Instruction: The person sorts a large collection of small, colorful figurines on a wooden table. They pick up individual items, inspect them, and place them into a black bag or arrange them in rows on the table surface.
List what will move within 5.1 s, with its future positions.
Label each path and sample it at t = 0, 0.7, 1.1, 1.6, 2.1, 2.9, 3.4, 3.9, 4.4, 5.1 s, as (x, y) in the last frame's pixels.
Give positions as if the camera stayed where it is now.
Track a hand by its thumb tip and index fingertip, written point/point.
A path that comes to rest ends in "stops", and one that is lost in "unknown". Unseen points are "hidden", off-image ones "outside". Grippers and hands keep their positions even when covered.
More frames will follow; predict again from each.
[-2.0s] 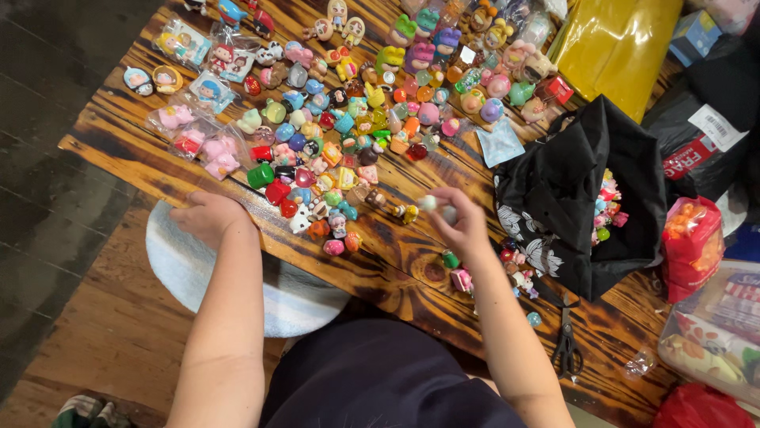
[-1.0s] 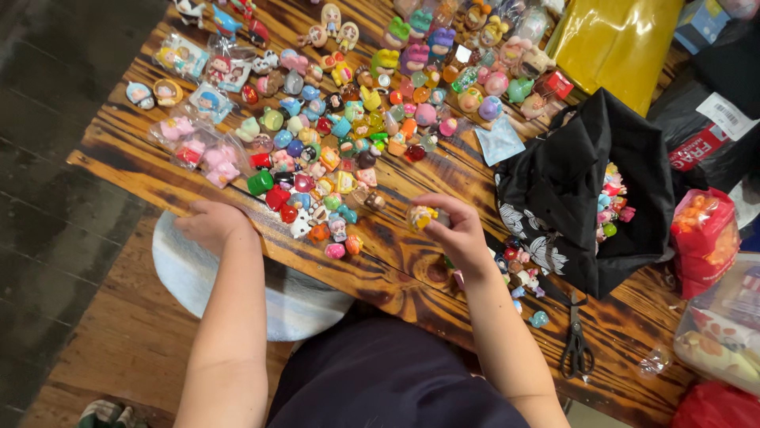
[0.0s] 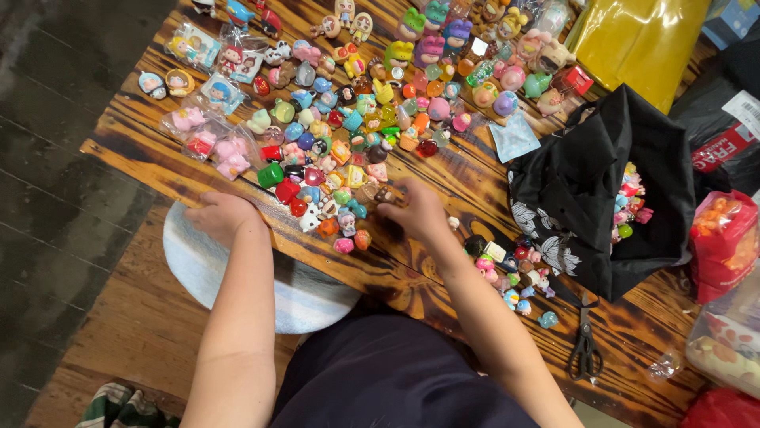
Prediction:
yellow and white figurine: (454, 228) (432, 243) (636, 211) hidden hidden hidden hidden hidden hidden hidden
shiny brown figurine: (385, 196) (426, 212) hidden hidden hidden hidden hidden hidden hidden hidden
peach square-based figurine: (378, 171) (378, 171) (378, 171) (378, 171) (393, 179) (418, 190) hidden hidden hidden (409, 223)
round tan figurine: (367, 191) (367, 191) (367, 191) (367, 191) (367, 191) (367, 191) (376, 199) (418, 217) (472, 240) (472, 240)
yellow cup-shaped figurine: (355, 176) (355, 176) (355, 176) (355, 176) (355, 176) (355, 176) (355, 176) (355, 176) (355, 176) (398, 198)
right hand: (387, 208)/(400, 189) (434, 223)/(424, 195) (653, 178)/(658, 173) (495, 164)/(495, 156) (377, 188)/(372, 171) (415, 193)/(414, 184) (369, 206)/(370, 181) (449, 231)/(457, 210) (358, 201)/(353, 170) (408, 207)/(399, 189)

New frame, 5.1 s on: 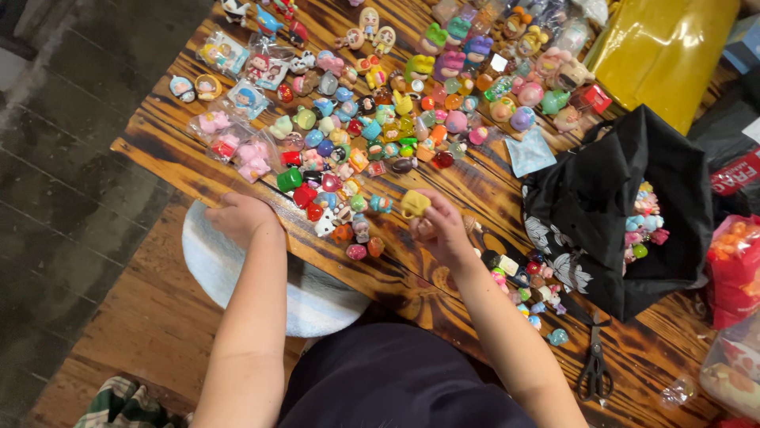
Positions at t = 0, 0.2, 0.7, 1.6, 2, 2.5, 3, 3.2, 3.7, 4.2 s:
peach square-based figurine: (424, 228) hidden hidden hidden hidden hidden (443, 233) (442, 232) hidden hidden
yellow cup-shaped figurine: (414, 203) (432, 200) (471, 234) stops
teal figurine: (380, 204) (380, 204) (380, 204) (380, 204) (379, 205) (386, 218) (440, 225) (432, 229) hidden hidden
round orange figurine: (375, 246) (375, 246) (375, 246) (375, 246) (375, 246) (375, 246) (375, 246) (375, 246) (375, 241) (452, 237)
right hand: (423, 213)/(415, 196) (431, 211)/(435, 191) (473, 241)/(487, 218) (384, 216)/(386, 198) (373, 208)/(384, 193) (385, 208)/(390, 204) (445, 198)/(424, 201) (437, 208)/(427, 206) (372, 255)/(375, 229) (447, 244)/(452, 227)

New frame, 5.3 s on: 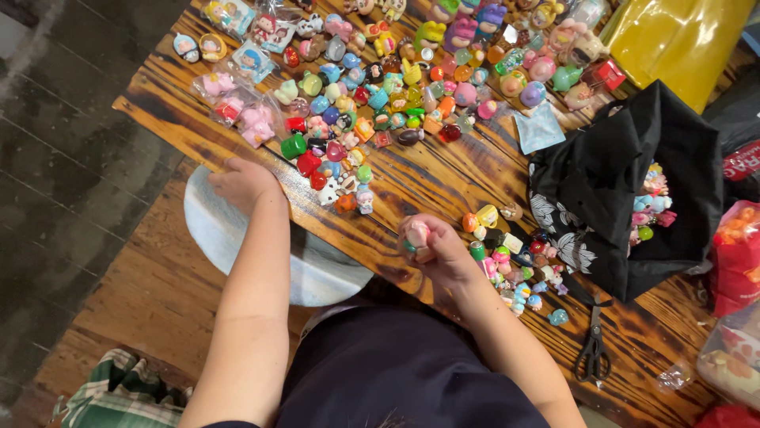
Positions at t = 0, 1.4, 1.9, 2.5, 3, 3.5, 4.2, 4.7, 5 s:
peach square-based figurine: (417, 233) hidden (478, 226) (563, 242) (632, 255) stops
teal figurine: (410, 246) hidden (465, 207) hidden hidden hidden hidden hidden hidden
grey and blue doll figurine: (365, 199) (401, 209) (492, 201) hidden hidden hidden hidden hidden hidden
dark orange pumpkin-like figurine: (346, 203) (346, 203) (346, 203) (346, 203) (337, 209) (384, 212) hidden hidden hidden
round light green figurine: (363, 174) (363, 174) (363, 174) (363, 174) (363, 174) (363, 174) (359, 179) (440, 216) (437, 220)
right hand: (436, 236)/(407, 231) (402, 220)/(399, 200) (523, 195)/(482, 188) (665, 175)/(671, 183) (354, 223)/(347, 202) (395, 197)/(377, 191) (357, 194)/(363, 169) (440, 225)/(445, 202) (407, 211)/(418, 188)

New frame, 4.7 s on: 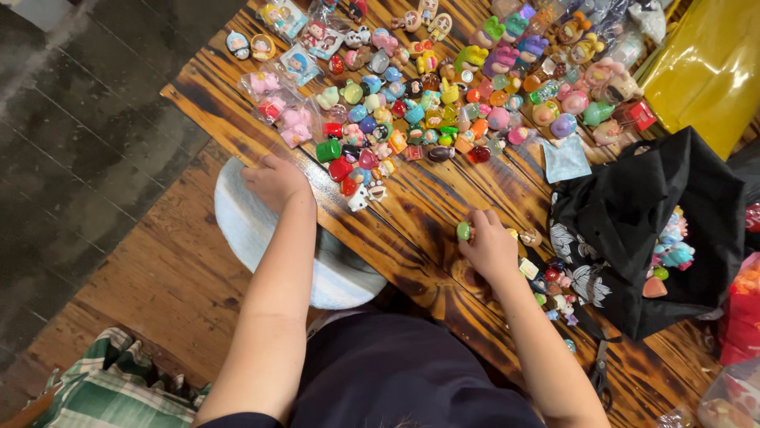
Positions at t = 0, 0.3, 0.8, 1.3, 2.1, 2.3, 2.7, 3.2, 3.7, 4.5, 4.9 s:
dark orange pumpkin-like figurine: hidden hidden (408, 212) hidden hidden hidden (457, 236) hidden hidden hidden hidden
round light green figurine: (464, 232) (461, 237) (456, 246) stops
small cream and brown figurine: (376, 191) (376, 191) (380, 199) (384, 207) (419, 213) (428, 214) (449, 218) hidden hidden hidden hidden
white spotted dog figurine: (359, 199) (359, 199) (359, 199) (359, 199) (392, 203) (413, 210) (457, 198) (457, 210) (459, 226) stops
round red figurine: (348, 187) (348, 187) (348, 187) (348, 187) (348, 187) (348, 187) (348, 187) (348, 187) (348, 187) (363, 200) (409, 224)
right hand: (462, 241)/(470, 219) (433, 224)/(446, 202) (386, 213)/(395, 198) (372, 207)/(376, 200) (395, 216)/(395, 198) (416, 226)/(417, 202) (473, 194)/(449, 203) (466, 198)/(464, 213) (372, 198)/(381, 173) (364, 209)/(361, 199) (419, 229)/(403, 212)

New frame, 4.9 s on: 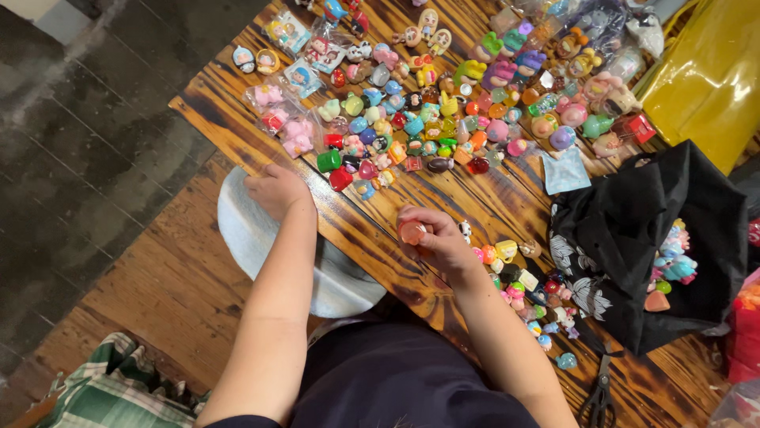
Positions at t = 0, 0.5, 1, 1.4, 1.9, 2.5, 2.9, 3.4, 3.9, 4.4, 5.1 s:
round red figurine: (411, 233) (671, 215) hidden hidden hidden hidden hidden hidden hidden hidden hidden
small blue figurine: (366, 189) (366, 189) (366, 189) (384, 200) (409, 216) (404, 209) (402, 205) (422, 225) hidden hidden hidden
amber and cream figurine: (385, 178) (385, 178) (385, 178) (385, 178) (385, 178) (379, 186) (385, 196) (434, 208) (429, 195) (425, 183) hidden
green-haired figurine: hidden hidden hidden hidden (409, 153) (409, 153) (409, 153) (409, 153) (407, 156) (405, 159) (672, 223)
right hand: (421, 238)/(405, 221) (684, 223)/(668, 221) (567, 195)/(569, 180) (358, 206)/(346, 194) (426, 220)/(406, 205) (382, 195)/(385, 172) (380, 204)/(388, 187) (453, 207)/(423, 199) (368, 166)/(387, 147) (417, 153)/(395, 166) (664, 220)/(681, 219)

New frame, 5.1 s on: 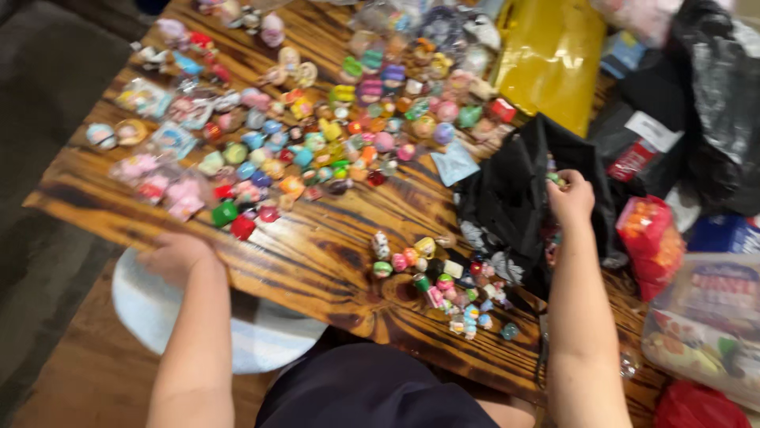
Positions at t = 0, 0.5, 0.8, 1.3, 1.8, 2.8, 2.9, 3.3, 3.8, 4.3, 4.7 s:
pale peach figurine: (286, 202) (290, 210) (292, 214) hidden hidden hidden hidden (372, 218) (407, 222) hidden hidden
translucent red cube toy: (310, 194) (310, 194) (310, 194) (310, 194) (318, 204) (362, 261) stops
dark brown oval figurine: hidden hidden hidden hidden hidden (351, 197) (349, 197) (356, 202) (401, 208) hidden hidden
right hand: (550, 180)/(562, 175) (328, 210)/(315, 190) (294, 214)/(287, 204) (331, 181)/(339, 192) (319, 209)/(321, 200) (350, 215)/(354, 203) (350, 203)/(351, 187) (365, 189)/(348, 196) (417, 191)/(399, 190) (560, 200)/(568, 191) (356, 191)/(362, 162)

